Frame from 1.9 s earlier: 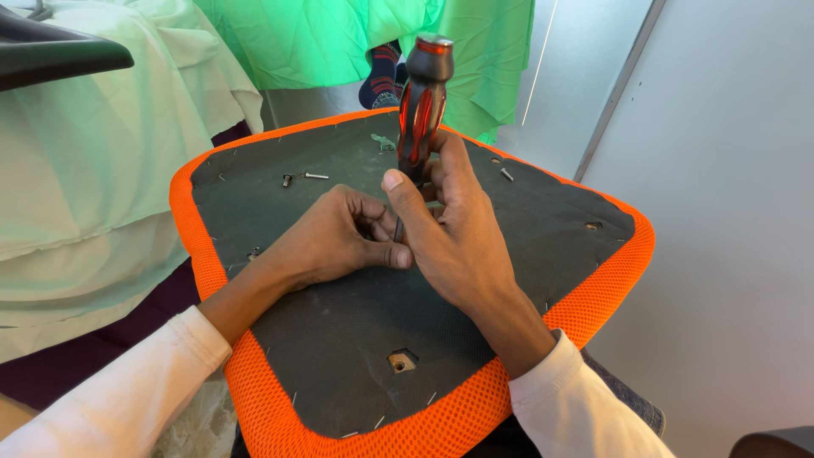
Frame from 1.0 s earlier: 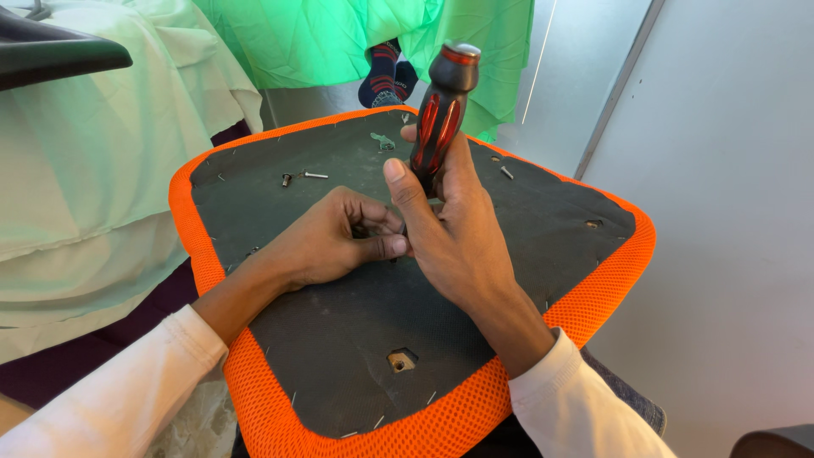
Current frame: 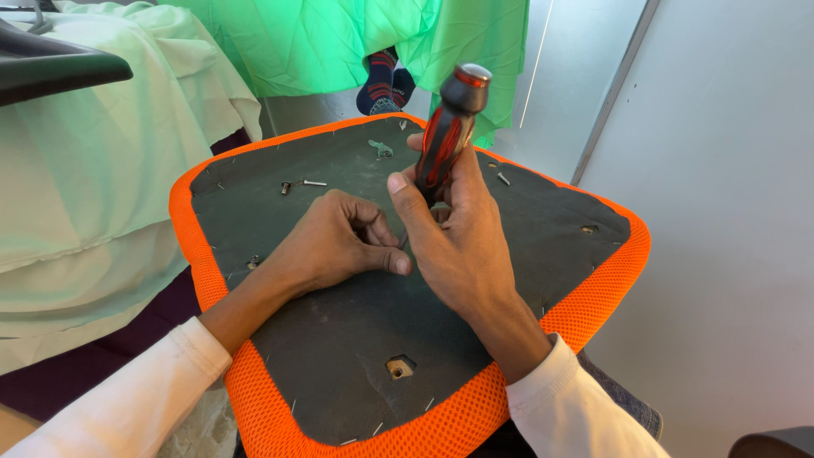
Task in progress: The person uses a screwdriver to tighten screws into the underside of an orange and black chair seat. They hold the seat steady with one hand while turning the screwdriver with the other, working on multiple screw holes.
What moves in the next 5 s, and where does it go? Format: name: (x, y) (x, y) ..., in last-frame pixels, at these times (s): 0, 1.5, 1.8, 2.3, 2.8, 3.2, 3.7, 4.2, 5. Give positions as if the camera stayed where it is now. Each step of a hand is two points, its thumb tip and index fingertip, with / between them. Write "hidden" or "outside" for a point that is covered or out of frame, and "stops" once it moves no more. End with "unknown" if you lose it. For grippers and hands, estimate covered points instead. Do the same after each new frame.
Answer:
red and black screwdriver: (440, 155) (425, 141) (428, 143) (433, 150) (437, 150) (429, 147) (436, 157) (447, 157) (436, 152)
left hand: (396, 265)/(384, 256) (403, 253)/(413, 250) (407, 257)/(419, 255) (411, 263)/(420, 255) (408, 249)/(422, 253) (407, 250)/(427, 249) (409, 260)/(421, 255) (410, 259)/(417, 256) (407, 272)/(417, 258)
right hand: (397, 182)/(417, 141) (397, 176)/(430, 111) (402, 177)/(415, 143) (402, 167)/(414, 138) (403, 170)/(418, 142) (409, 175)/(423, 136) (402, 183)/(420, 155) (405, 183)/(432, 162) (406, 185)/(440, 132)

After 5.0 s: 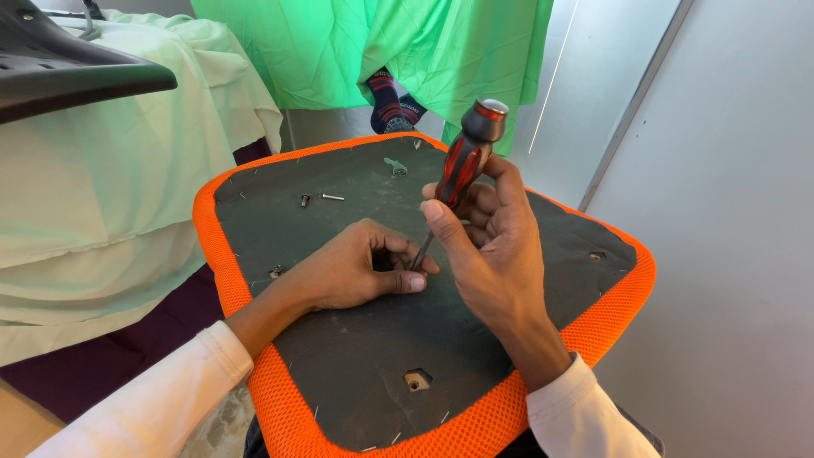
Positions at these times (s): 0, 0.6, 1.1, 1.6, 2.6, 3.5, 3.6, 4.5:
red and black screwdriver: (458, 178) (474, 184) (463, 180) (464, 180) (475, 190) stops
left hand: (421, 288)/(430, 276) (421, 290)/(417, 278) (418, 291)/(402, 274) (424, 283)/(433, 260) (419, 292)/(411, 272) (420, 291)/(422, 274) stops
right hand: (432, 208)/(464, 160) (426, 205)/(448, 164) (419, 210)/(438, 170) (420, 210)/(438, 170) (416, 214)/(436, 174) (412, 215)/(429, 179) stops

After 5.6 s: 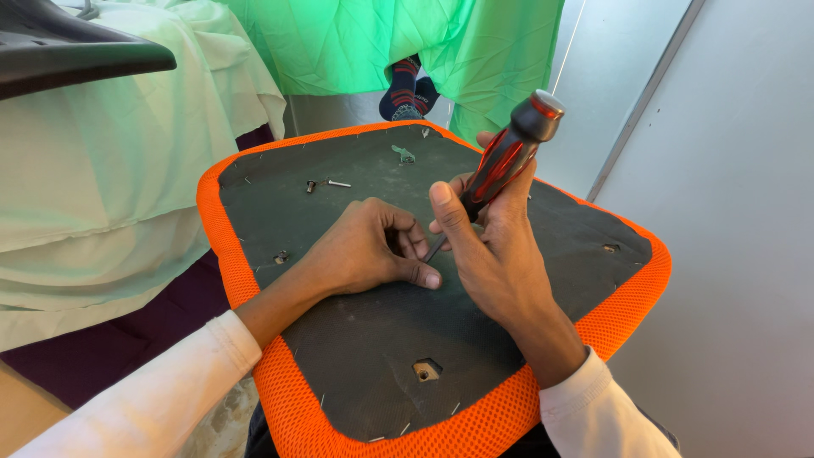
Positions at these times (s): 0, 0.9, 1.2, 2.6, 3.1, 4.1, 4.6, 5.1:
red and black screwdriver: (495, 173) (486, 175) (489, 173) (480, 165) stops
left hand: (435, 285)/(417, 261) (433, 279)/(432, 258) (435, 278)/(419, 263) (431, 275)/(420, 260) (435, 272)/(426, 254) (435, 277)/(431, 259) (431, 273)/(439, 260) (429, 281)/(418, 261)
right hand: (439, 188)/(488, 137) (427, 194)/(472, 140) (431, 189)/(467, 147) (433, 192)/(463, 147) (443, 192)/(459, 150) (436, 195)/(458, 144) (438, 190)/(462, 141) (437, 196)/(455, 150)

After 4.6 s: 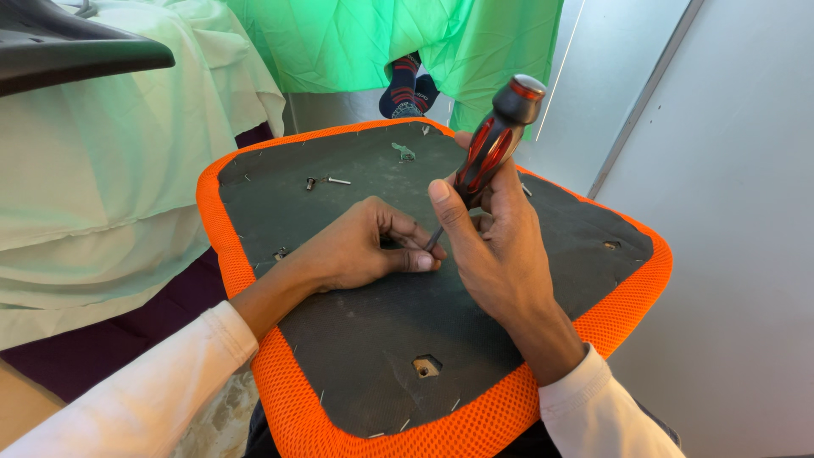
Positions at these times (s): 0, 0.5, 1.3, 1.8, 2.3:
red and black screwdriver: (483, 159) (480, 157) (458, 151) (459, 152) (488, 153)
left hand: (430, 269)/(438, 256) (428, 278)/(417, 257) (430, 277)/(409, 254) (432, 269)/(433, 256) (430, 237)/(434, 211)
right hand: (437, 186)/(461, 137) (436, 192)/(454, 146) (428, 193)/(443, 151) (439, 198)/(457, 167) (444, 190)/(461, 159)

